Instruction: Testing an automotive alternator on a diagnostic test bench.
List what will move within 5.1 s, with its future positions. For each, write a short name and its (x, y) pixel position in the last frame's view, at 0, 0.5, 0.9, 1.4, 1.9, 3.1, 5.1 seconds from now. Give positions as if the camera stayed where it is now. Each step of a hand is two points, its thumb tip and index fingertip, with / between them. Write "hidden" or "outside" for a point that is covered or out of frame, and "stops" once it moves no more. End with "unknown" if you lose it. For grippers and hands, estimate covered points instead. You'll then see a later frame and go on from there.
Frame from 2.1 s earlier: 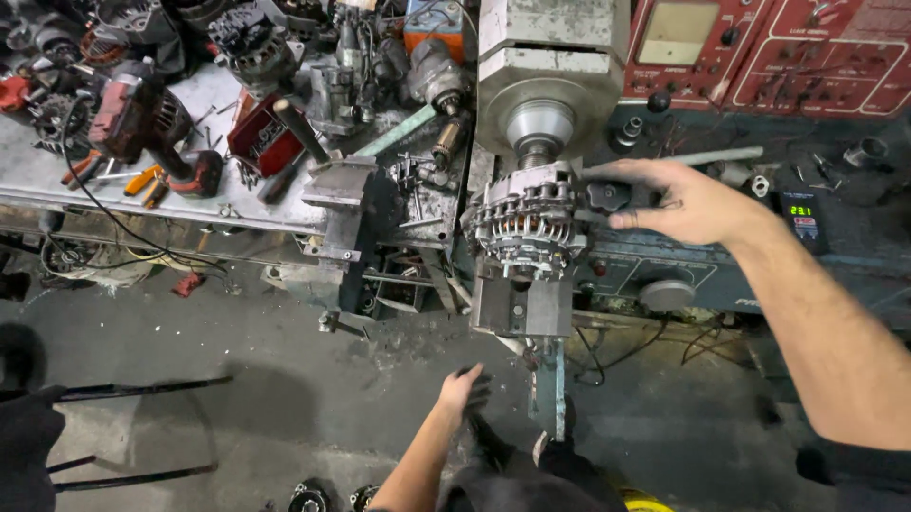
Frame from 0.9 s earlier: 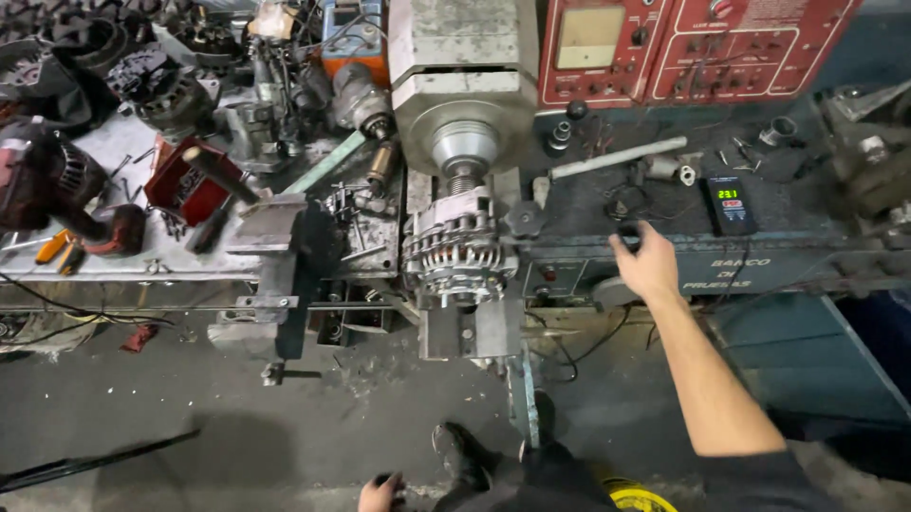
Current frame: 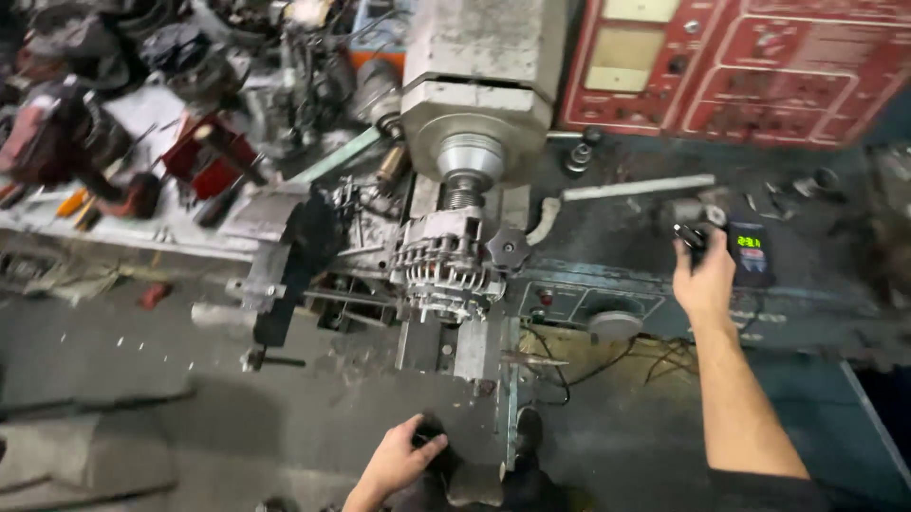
small test lamp with wires: (692, 238) (615, 367) (411, 367) (398, 332) (397, 326) (384, 331) hidden
left hand: (442, 440)/(433, 427) (397, 411)/(392, 401) (398, 393)/(396, 360) (392, 340)/(392, 318) (387, 335)/(380, 308) (376, 337)/(374, 317) unknown
right hand: (681, 239)/(703, 224) (608, 374)/(624, 351) (429, 374)/(434, 356) (409, 343)/(418, 338) (411, 337)/(423, 335) (407, 348)/(430, 333) outside

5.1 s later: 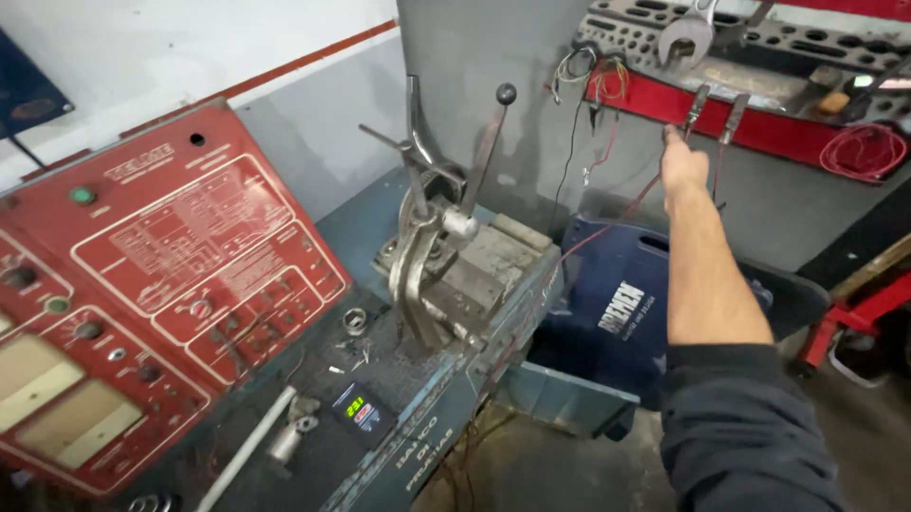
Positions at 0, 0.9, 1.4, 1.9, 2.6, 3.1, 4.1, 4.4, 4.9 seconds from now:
metal alligator clamp with red cable: (695, 111) (672, 132) (679, 335) (596, 500) outside outside outside outside outside
right hand: (674, 129)/(684, 157) (677, 134)/(688, 158) (705, 339)/(678, 343) outside/(611, 498) outside outside outside outside outside

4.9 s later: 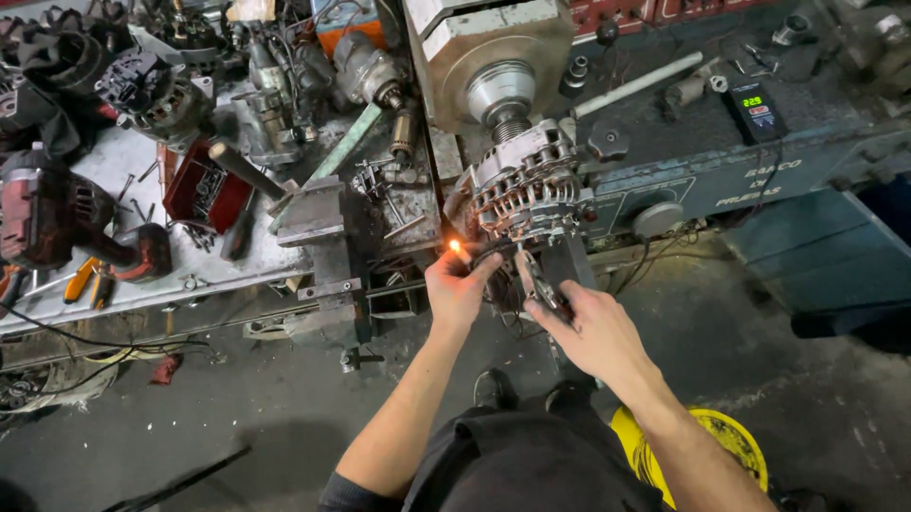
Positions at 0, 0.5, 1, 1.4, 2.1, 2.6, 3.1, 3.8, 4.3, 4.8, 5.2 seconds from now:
small test lamp with wires: (457, 249) (447, 254) (448, 260) (446, 256) (451, 258) (445, 251) (439, 254) (404, 272) stops
metal alligator clamp with red cable: (535, 282) (523, 280) (524, 294) (525, 292) (527, 282) (533, 268) (521, 280) (481, 315) stops
black star-shaped clamp knob: (608, 142) (608, 142) (608, 142) (608, 142) (608, 142) (608, 142) (608, 142) (608, 142) (618, 126) (596, 125) (601, 140)
left hand: (496, 258)/(488, 253) (499, 258)/(489, 255) (497, 257)/(489, 253) (500, 260)/(489, 252) (497, 259)/(486, 255) (490, 260)/(479, 263) (497, 251)/(489, 252) (469, 295)/(471, 294) (491, 346)/(489, 354) (512, 346)/(506, 358) (540, 390)/(523, 399)
right hand: (531, 309)/(570, 316) (533, 301)/(571, 311) (554, 305)/(551, 315) (552, 306)/(542, 316) (545, 294)/(537, 308) (562, 269)/(560, 291) (543, 282)/(532, 296) (581, 263)/(587, 263) (601, 135)/(617, 112) (582, 124)/(610, 120) (591, 160)/(592, 120)

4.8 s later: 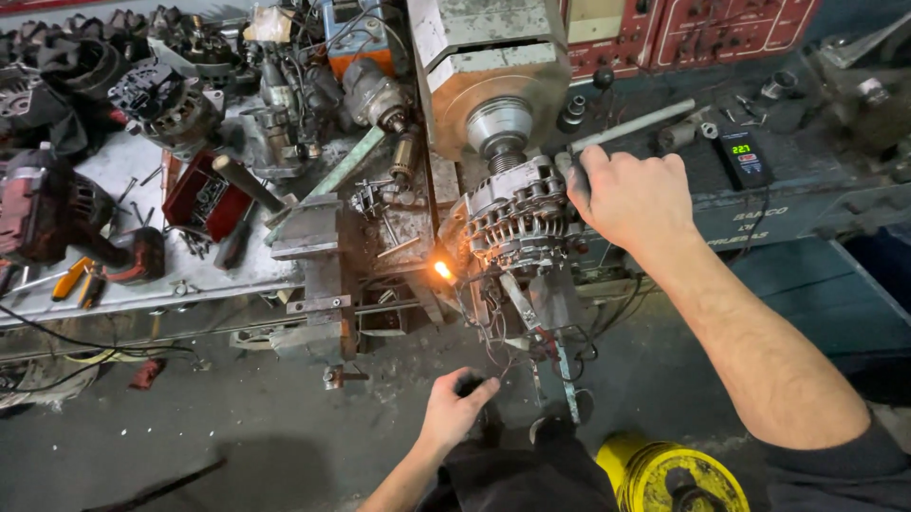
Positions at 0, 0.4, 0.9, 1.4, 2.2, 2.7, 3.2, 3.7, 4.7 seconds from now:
black star-shaped clamp knob: (588, 178) (591, 193) (544, 228) (554, 204) (543, 215) (548, 215) (547, 229) stops
left hand: (494, 382)/(487, 394) (520, 430)/(501, 438) (542, 462)/(533, 458) (465, 344)/(474, 348) (523, 403)/(515, 406) (476, 265)/(517, 246) (472, 252)/(496, 240) (459, 267)/(463, 262) (456, 271)/(479, 257)
right hand: (575, 175)/(601, 174) (581, 210)/(584, 172) (544, 262)/(521, 223) (548, 221)/(531, 187) (537, 243)/(525, 202) (540, 232)/(528, 198) (560, 234)/(556, 196) (556, 282)/(573, 290) (541, 290)/(533, 294)

